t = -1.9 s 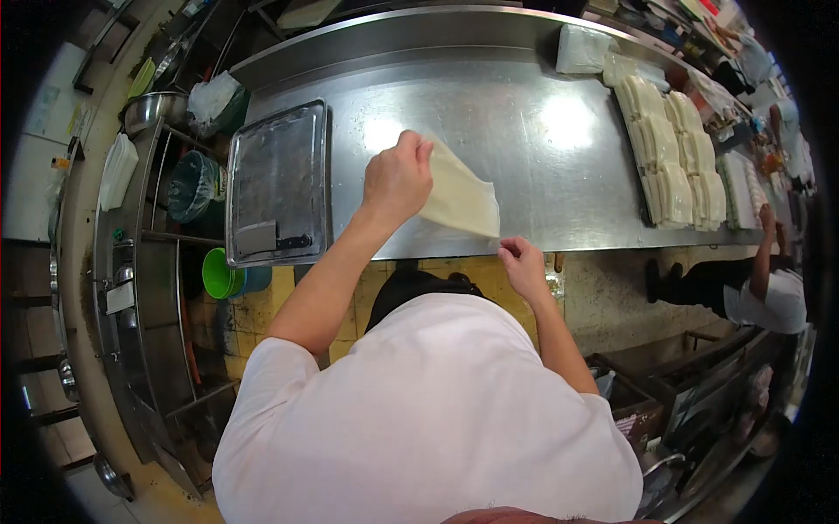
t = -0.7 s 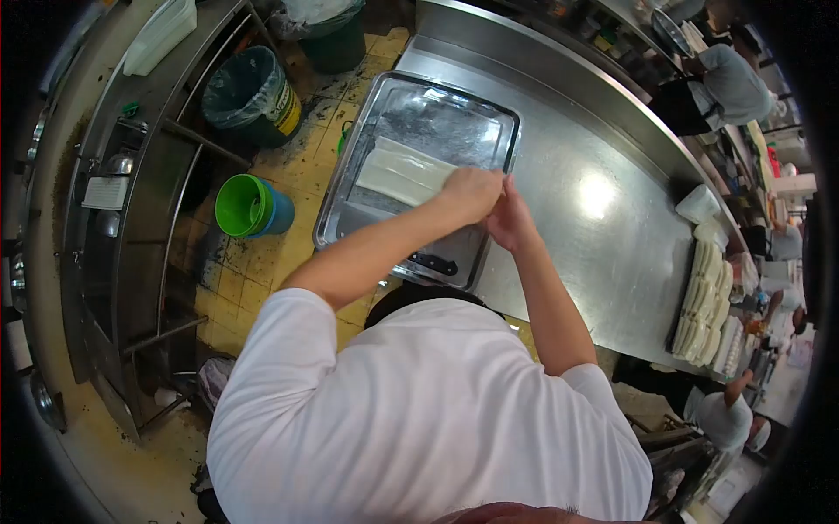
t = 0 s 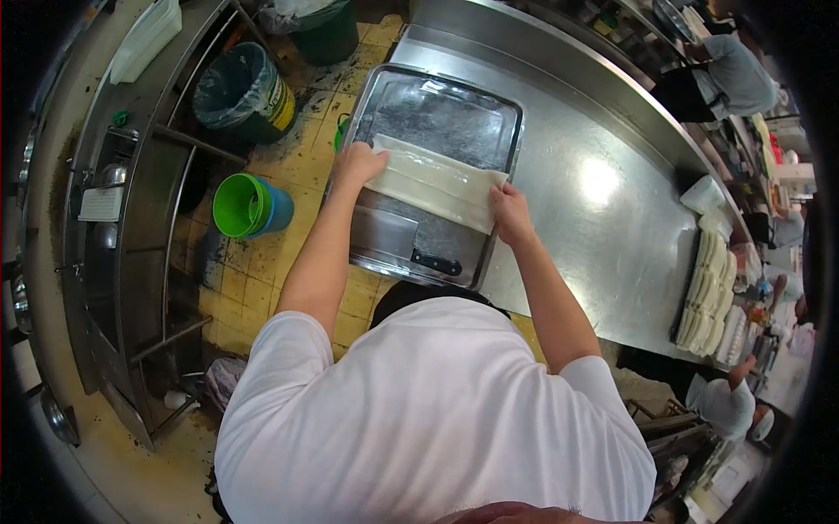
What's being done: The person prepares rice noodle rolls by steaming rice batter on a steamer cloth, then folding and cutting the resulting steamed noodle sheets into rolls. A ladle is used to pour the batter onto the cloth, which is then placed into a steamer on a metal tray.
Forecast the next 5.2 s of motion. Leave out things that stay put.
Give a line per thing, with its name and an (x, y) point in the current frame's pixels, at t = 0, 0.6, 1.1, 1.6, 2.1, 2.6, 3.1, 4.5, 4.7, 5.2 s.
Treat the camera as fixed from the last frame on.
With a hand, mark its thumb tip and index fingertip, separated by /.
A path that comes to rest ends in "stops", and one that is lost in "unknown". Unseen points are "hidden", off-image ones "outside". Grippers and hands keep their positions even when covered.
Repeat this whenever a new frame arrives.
left hand: (383, 154)/(365, 157) (377, 140)/(370, 139) (374, 150)/(370, 136) (379, 186)/(373, 170) (529, 315)/(531, 304) (549, 422)/(554, 414) (537, 474)/(540, 469) (500, 497)/(502, 496) (481, 497)/(484, 495) (444, 481)/(440, 487)
right hand: (489, 186)/(484, 182) (493, 186)/(486, 175) (498, 192)/(501, 171) (524, 253)/(529, 236) (551, 341)/(554, 331) (545, 444)/(548, 438) (499, 501)/(501, 497) (342, 519)/(339, 516) (333, 509)/(332, 505) (341, 506)/(336, 506)

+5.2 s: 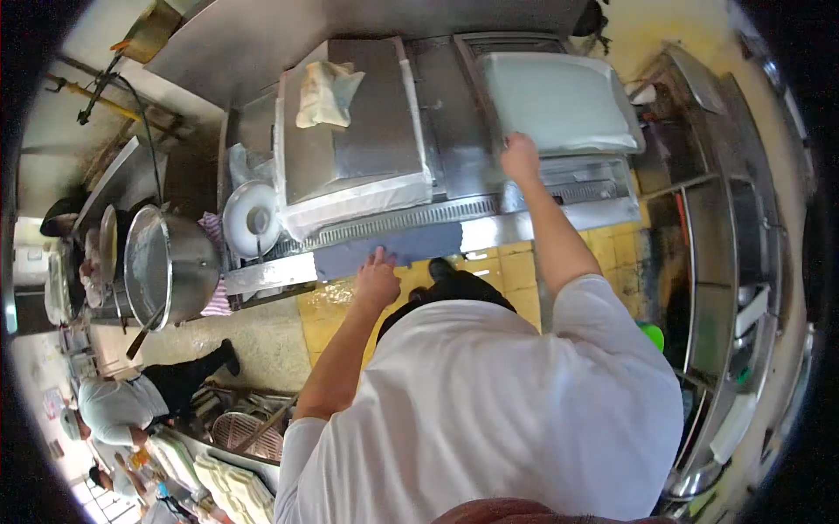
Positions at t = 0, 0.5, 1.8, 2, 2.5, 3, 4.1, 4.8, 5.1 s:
long-handled metal ladle: (148, 329) (148, 329) (148, 329) (148, 329) (148, 329) (148, 329) (134, 278) (172, 282) (167, 255)
left hand: (400, 280)/(393, 254) (401, 273)/(392, 253) (422, 303)/(405, 295) (399, 332)/(389, 328) (294, 309)/(309, 282) (276, 376)/(281, 363) (229, 376)/(231, 374) (162, 327)/(159, 324) (161, 327)/(158, 324)
right hand: (508, 148)/(509, 136) (448, 259)/(442, 229) (507, 137)/(510, 142) (505, 113)/(518, 122) (315, 334)/(303, 320) (268, 324)/(254, 299) (100, 290)/(96, 275) (163, 293)/(161, 285) (157, 267)/(158, 260)

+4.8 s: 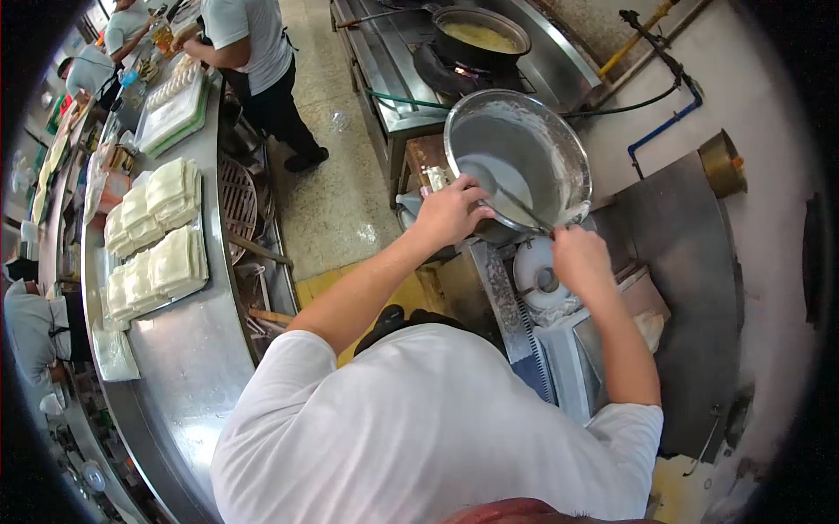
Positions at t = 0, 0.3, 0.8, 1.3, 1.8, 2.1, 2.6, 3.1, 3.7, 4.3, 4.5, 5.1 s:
long-handled metal ladle: (516, 203) (549, 199) (528, 190) (520, 213) (549, 202) (568, 204) (567, 214) (536, 202) (528, 211) (571, 207) (576, 205) (566, 228)
right hand: (557, 252)/(561, 242) (586, 246)/(586, 240) (548, 252)/(554, 249) (552, 234)/(557, 246) (564, 274)/(558, 278) (568, 296)/(578, 280) (580, 251)/(575, 250) (546, 247)/(541, 245) (563, 251)/(564, 261) (572, 292)/(582, 277) (579, 278)/(586, 267) (619, 299)/(635, 285)

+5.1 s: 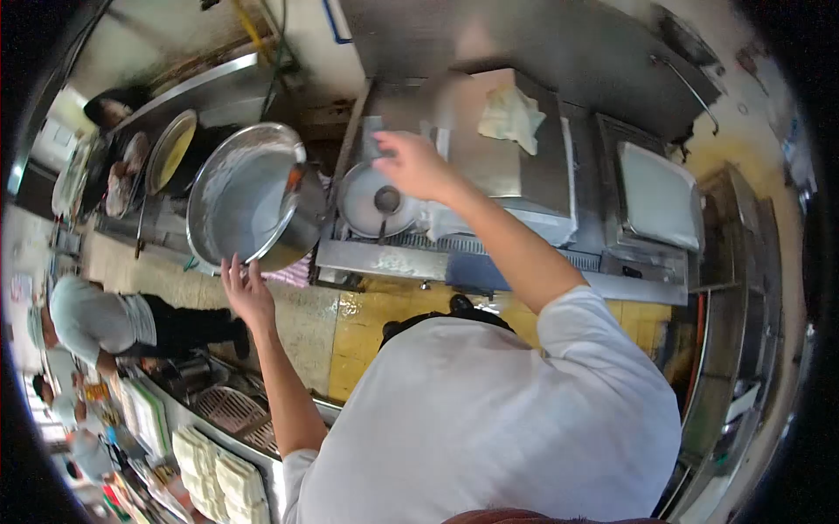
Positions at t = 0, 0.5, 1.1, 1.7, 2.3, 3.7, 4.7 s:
steel steamer lid: (505, 144) (505, 144) (506, 148) (502, 139) (521, 126) (320, 507) (310, 494)
cream-colored rag: (511, 118) (511, 118) (509, 117) (510, 111) (606, 59) outside outside
left hand: (251, 263)/(237, 254) (399, 278)/(397, 266) (423, 300)/(419, 288) (392, 384)/(381, 377) (364, 419)/(351, 412) outside outside
right hand: (378, 163)/(378, 134) (640, 208)/(640, 212) (522, 105)/(525, 115) (518, 105)/(527, 103) (658, 38)/(650, 26) outside (269, 462)/(268, 456)

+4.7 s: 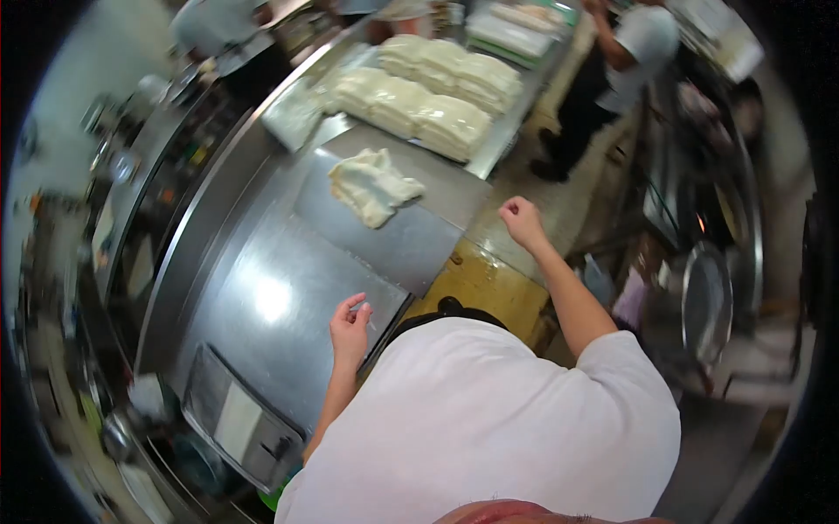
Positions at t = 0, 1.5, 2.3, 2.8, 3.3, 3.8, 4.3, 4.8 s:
white steamer cloth: (605, 485) (605, 485) (605, 485) (605, 485) (605, 485) (601, 478) (598, 482) (619, 503)
left hand: (366, 305)/(363, 295) (512, 501)/(534, 498) (514, 484)/(541, 480) (523, 491)/(540, 487) (627, 466)/(629, 461) (669, 452)/(670, 444) (668, 452)/(669, 452) (681, 457)/(683, 458)
right hand: (502, 208)/(505, 208) (489, 522)/(502, 523) outside outside outside outside outside outside

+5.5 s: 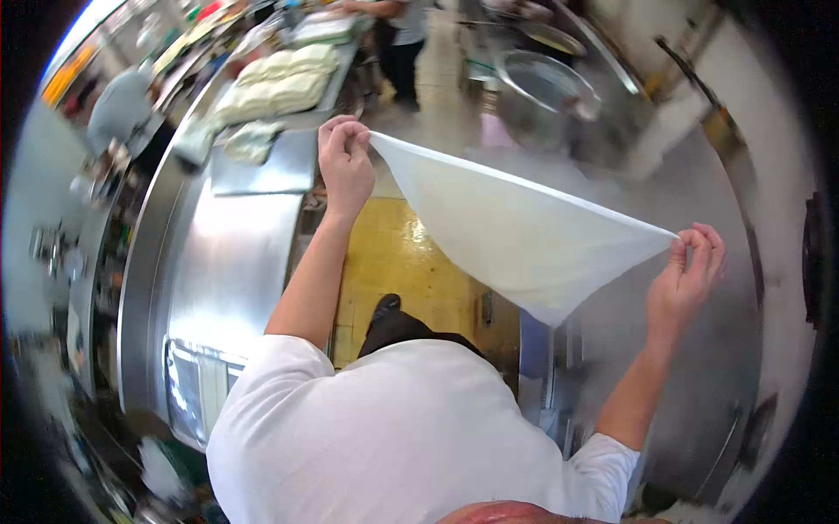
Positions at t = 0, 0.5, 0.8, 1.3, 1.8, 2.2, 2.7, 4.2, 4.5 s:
white steamer cloth: (518, 236) (207, 207) (161, 248) (122, 254) (193, 266) (191, 265) (208, 277) stops
left hand: (364, 131)/(362, 132) (108, 253)/(102, 257) (87, 301)/(85, 310) (70, 303)/(68, 315) (219, 347)/(211, 350) (200, 310)/(193, 312) (177, 278)/(168, 284) (180, 322)/(174, 316) (186, 319)/(178, 313)
right hand: (682, 237)/(685, 236) (261, 38)/(263, 33) (157, 117)/(159, 113) (125, 144)/(127, 140) (266, 199)/(265, 200) (231, 209)/(227, 207) (180, 258)/(176, 251) (197, 221)/(196, 222) (181, 263)/(176, 264)

